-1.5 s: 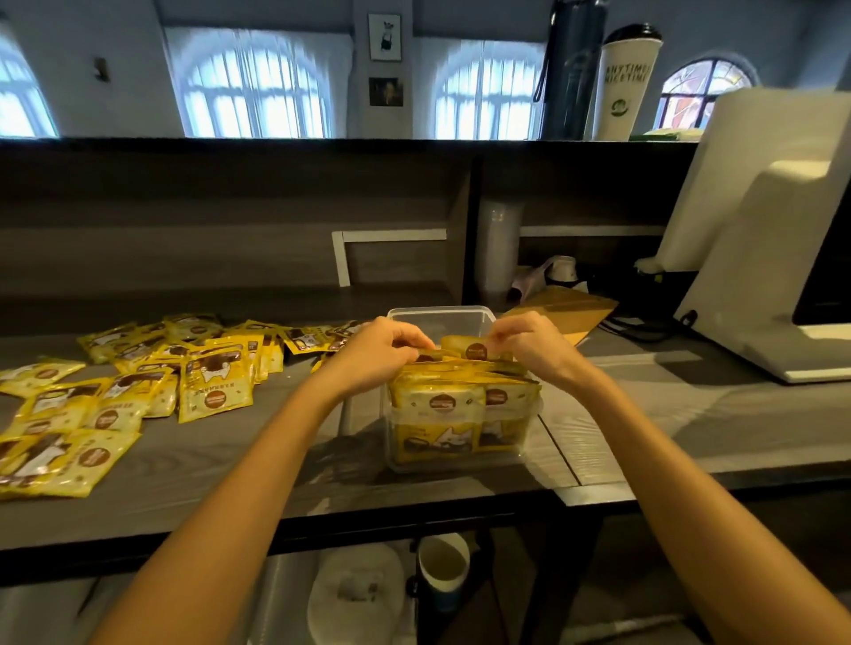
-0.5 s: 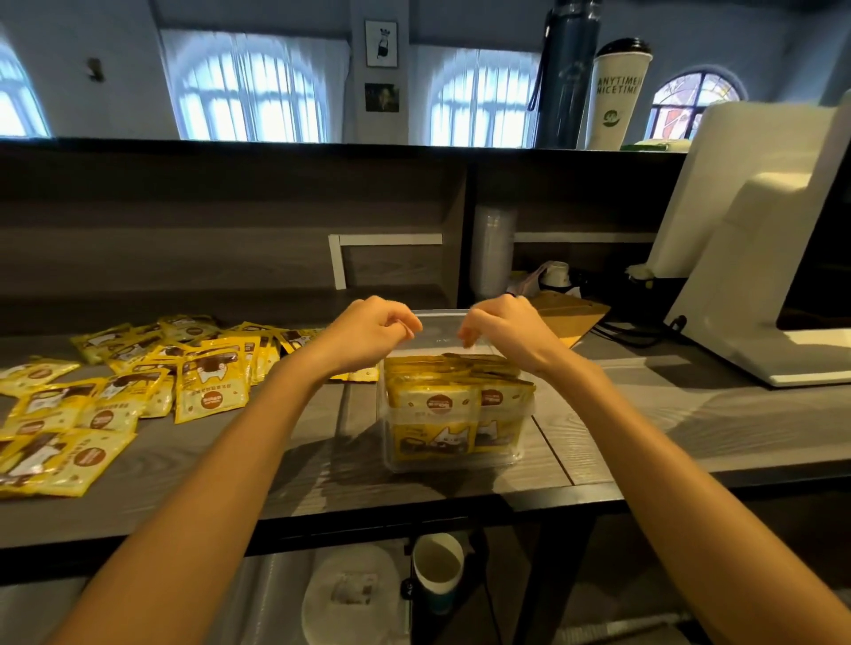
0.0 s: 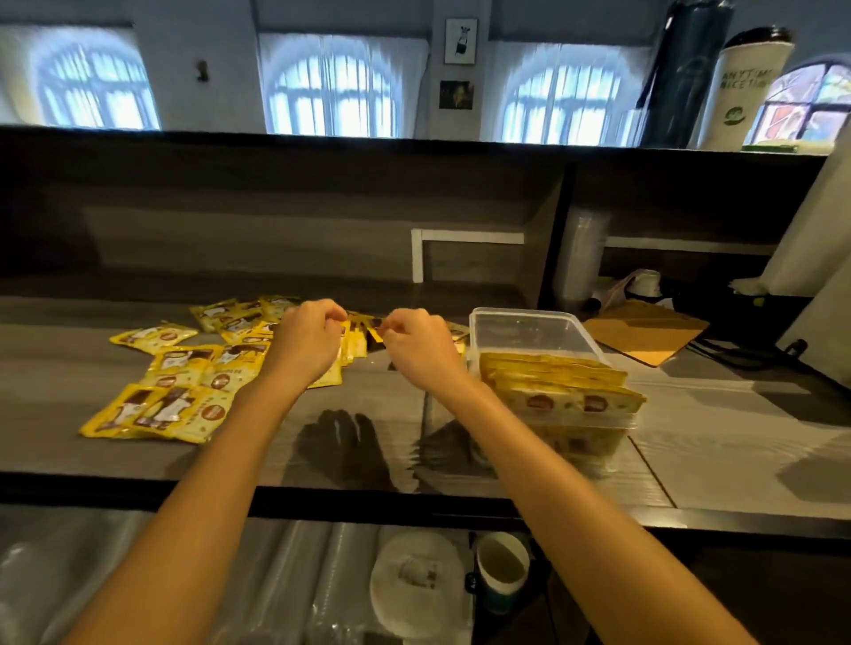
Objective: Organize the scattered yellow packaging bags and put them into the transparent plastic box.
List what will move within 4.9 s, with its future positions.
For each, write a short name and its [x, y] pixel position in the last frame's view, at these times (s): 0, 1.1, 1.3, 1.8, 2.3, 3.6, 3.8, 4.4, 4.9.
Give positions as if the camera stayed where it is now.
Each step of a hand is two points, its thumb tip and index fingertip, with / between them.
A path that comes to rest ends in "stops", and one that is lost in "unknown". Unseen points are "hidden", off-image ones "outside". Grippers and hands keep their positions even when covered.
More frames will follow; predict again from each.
yellow snack packet: [323, 372] [377, 344] [380, 341] [396, 329] [449, 234] [574, 358] [577, 360] [579, 357] hidden
yellow snack packet: hidden [321, 358] [342, 393] [347, 394] [382, 278] [512, 357] [513, 357] [514, 354] hidden
left hand: [326, 315]/[346, 313] [321, 371]/[328, 357] [326, 389]/[355, 361] [366, 391]/[352, 380] [378, 270]/[377, 245] [514, 346]/[522, 348] [514, 350]/[521, 354] [519, 340]/[525, 353] [481, 297]/[490, 299]
right hand: [389, 330]/[379, 337] [392, 339]/[394, 342] [405, 339]/[406, 336] [399, 336]/[409, 323] [474, 226]/[466, 230] [566, 349]/[576, 372] [570, 351]/[553, 364] [569, 342]/[569, 364] [540, 297]/[531, 317]

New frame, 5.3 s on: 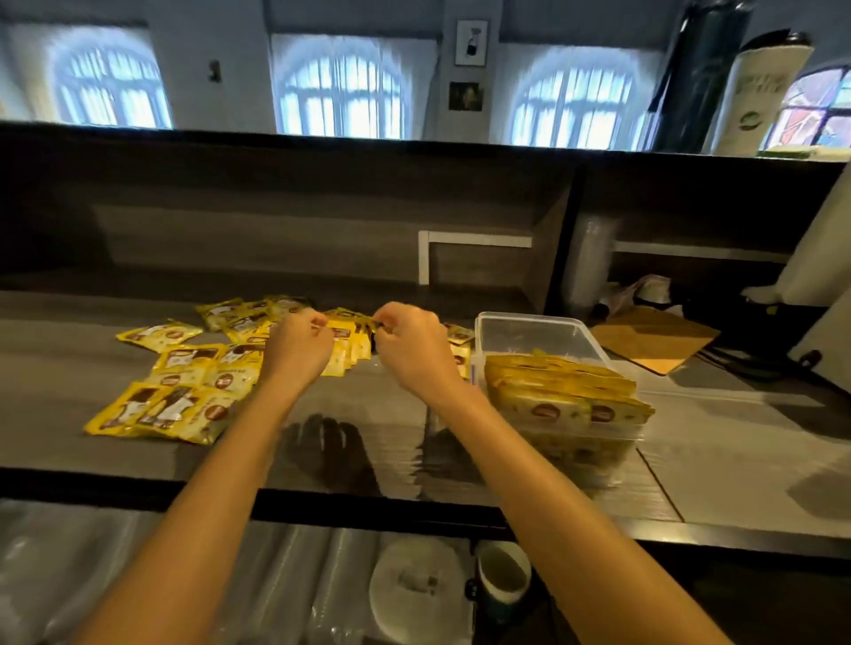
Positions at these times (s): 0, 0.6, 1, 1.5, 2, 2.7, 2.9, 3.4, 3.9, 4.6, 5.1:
yellow snack packet: [334, 350] [352, 348] [399, 342] [416, 344] [403, 308] [570, 274] [588, 322] [570, 349] [572, 359] [571, 359] hidden
yellow snack packet: hidden hidden [339, 345] [363, 383] [349, 349] [500, 289] [528, 318] [517, 349] [519, 360] [518, 356] hidden
left hand: [320, 326]/[324, 319] [333, 375]/[350, 360] [339, 369]/[340, 344] [367, 388]/[369, 347] [354, 334]/[341, 323] [495, 270]/[491, 257] [531, 293]/[527, 282] [515, 350]/[536, 353] [524, 359]/[516, 377] [532, 338]/[527, 369] [439, 277]/[449, 276]
right hand: [380, 328]/[373, 320] [354, 361]/[376, 368] [408, 343]/[417, 335] [424, 345]/[434, 330] [407, 315]/[419, 290] [596, 265]/[589, 241] [599, 295]/[587, 283] [577, 344]/[560, 348] [579, 357]/[568, 373] [576, 344]/[573, 363] [498, 280]/[489, 292]

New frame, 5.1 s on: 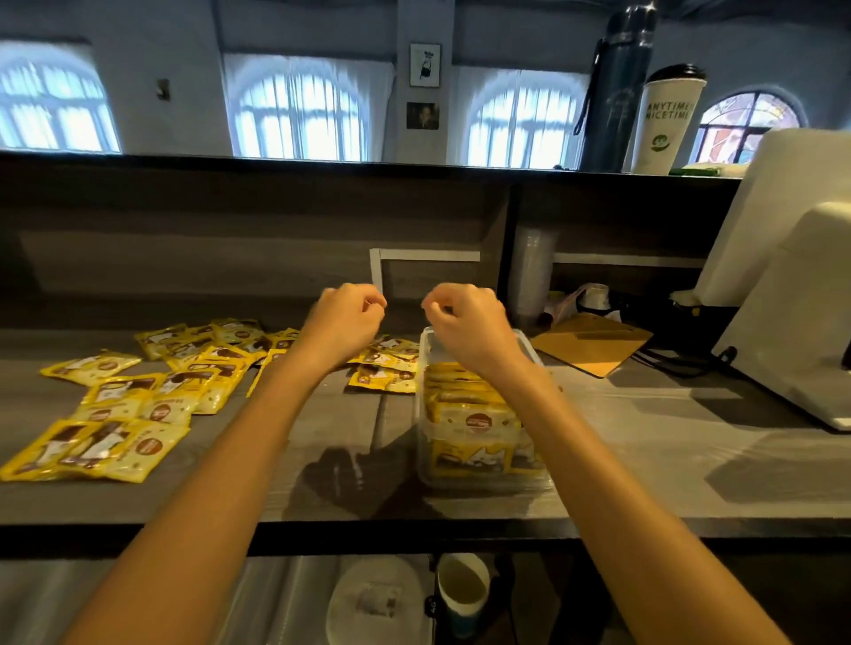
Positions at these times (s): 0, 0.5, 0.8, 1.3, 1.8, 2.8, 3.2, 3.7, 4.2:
yellow snack packet: [128, 448] [128, 448] [162, 441] [321, 437] [348, 421] [377, 271] [530, 303] [531, 329] [517, 352]
yellow snack packet: [48, 451] [48, 451] [80, 438] [287, 426] [304, 413] [315, 306] [455, 304] [475, 321] [460, 349]
yellow snack packet: [117, 398] [117, 398] [117, 398] [257, 372] [249, 385] stops
yellow snack packet: [177, 396] [177, 396] [177, 396] [317, 375] stops
left hand: [375, 296]/[388, 294] [156, 410]/[124, 398] [182, 410]/[161, 396] [284, 397]/[296, 401] [315, 427]/[311, 380] [321, 311]/[307, 272] [445, 301]/[444, 286] [461, 313]/[458, 304] [452, 342]/[460, 345]
right hand: [430, 296]/[424, 308] [240, 425]/[245, 411] [241, 422]/[227, 401] [314, 409]/[336, 427] [346, 410]/[363, 395] [403, 258]/[397, 265] [546, 293]/[543, 281] [532, 320]/[543, 323] [528, 349]/[518, 351]

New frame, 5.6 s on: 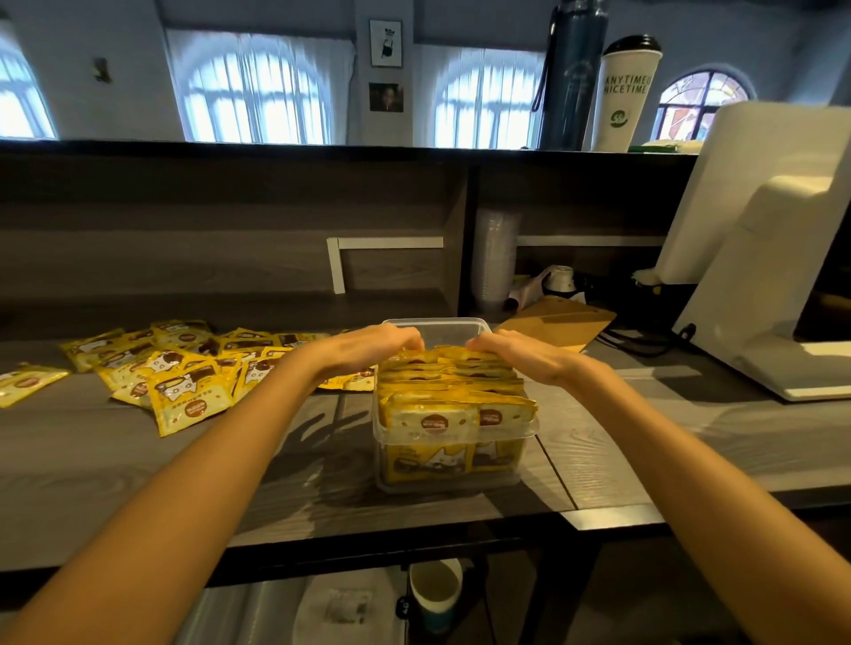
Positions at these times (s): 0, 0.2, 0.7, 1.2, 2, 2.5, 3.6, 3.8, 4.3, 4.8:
yellow snack packet: [190, 396] [190, 396] [190, 396] [187, 383] [216, 435] [212, 449] [186, 414] [193, 357] [356, 287] [412, 335]
yellow snack packet: [258, 379] [258, 379] [258, 379] [254, 390] [281, 406] [291, 450] [293, 446] [285, 348] [441, 285] [468, 333]
left hand: [433, 340]/[431, 367] [428, 342]/[422, 378] [360, 293]/[375, 291] [194, 395]/[209, 373] [221, 439]/[224, 392] [226, 434]/[195, 395] [185, 384]/[153, 365] [190, 332]/[174, 317] [347, 265]/[331, 258] [414, 333]/[415, 321]
right hand: [464, 342]/[457, 360] [457, 331]/[454, 350] [412, 298]/[418, 325] [262, 410]/[261, 396] [282, 427]/[253, 405] [256, 451]/[275, 418] [259, 419]/[283, 389] [276, 309]/[287, 292] [455, 257]/[453, 245] [463, 327]/[465, 327]

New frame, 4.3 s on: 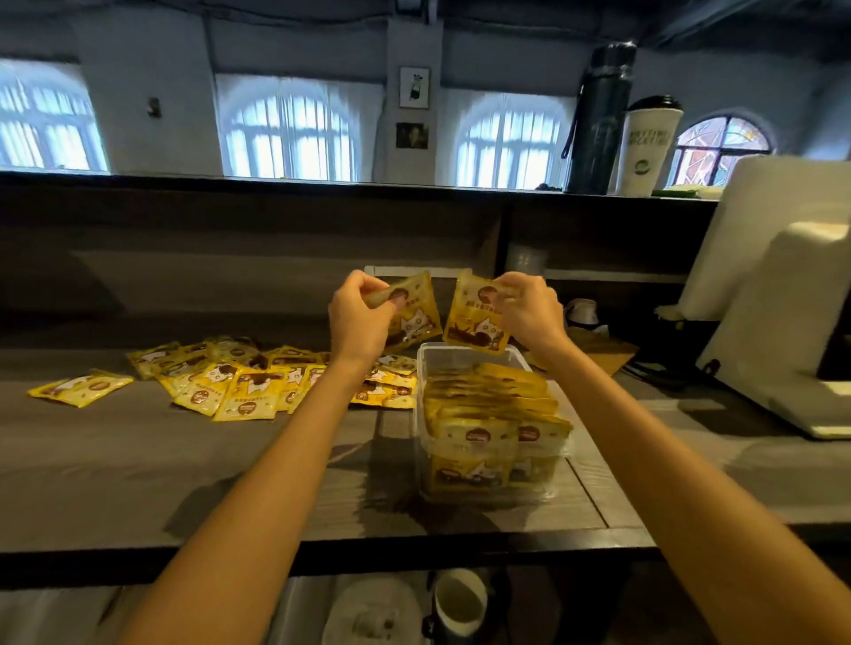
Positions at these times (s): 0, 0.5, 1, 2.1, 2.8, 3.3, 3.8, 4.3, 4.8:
yellow snack packet: [406, 311] [452, 357] [449, 371] [446, 369] hidden hidden hidden hidden hidden
yellow snack packet: [480, 313] [502, 357] [498, 367] [497, 370] hidden hidden hidden hidden hidden
yellow snack packet: [250, 395] [250, 395] [250, 395] [250, 395] [253, 391] [236, 415] [247, 449] [239, 455] [261, 365]
yellow snack packet: [312, 386] [312, 386] [312, 386] [312, 386] [317, 386] [312, 406] [298, 435] [317, 457] [336, 344]
left hand: [400, 291]/[387, 285] [454, 355]/[455, 344] [453, 369]/[444, 382] [434, 332]/[446, 343] [245, 399]/[249, 387] [245, 436]/[249, 431] [263, 437]/[254, 397] [257, 426]/[232, 411] [260, 329]/[246, 312]
right hand: [494, 287]/[492, 276] [499, 352]/[499, 352] [513, 360]/[491, 365] [496, 333]/[487, 369] [304, 409]/[312, 392] [311, 427]/[323, 429] [296, 437]/[292, 422] [286, 457]/[303, 419] [335, 326]/[333, 293]

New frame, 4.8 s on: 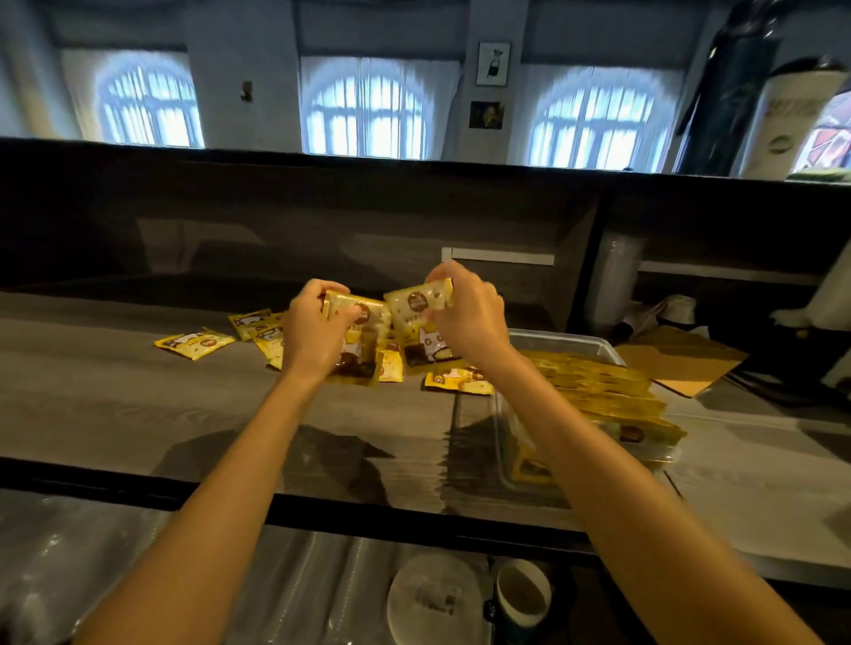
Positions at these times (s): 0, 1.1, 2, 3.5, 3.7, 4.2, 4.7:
yellow snack packet: [355, 336] [547, 345] [548, 357] hidden hidden hidden hidden
yellow snack packet: [424, 323] [592, 343] [591, 366] hidden hidden hidden hidden
yellow snack packet: [390, 364] [390, 364] [390, 364] [352, 388] [349, 427] [344, 441] [372, 342]
yellow snack packet: [457, 382] [457, 382] [457, 382] [435, 395] [416, 403] [415, 411] [429, 316]
left hand: [358, 302]/[346, 285] [538, 340]/[550, 332] [541, 346]/[530, 377] [356, 394]/[357, 393] [368, 407]/[369, 372] [372, 432]/[376, 375] [372, 310]/[371, 300]
right hand: [429, 304]/[429, 272] [605, 322]/[596, 319] [598, 353]/[587, 367] [410, 397]/[408, 408] [414, 395]/[438, 378] [415, 402]/[439, 368] [439, 300]/[440, 290]

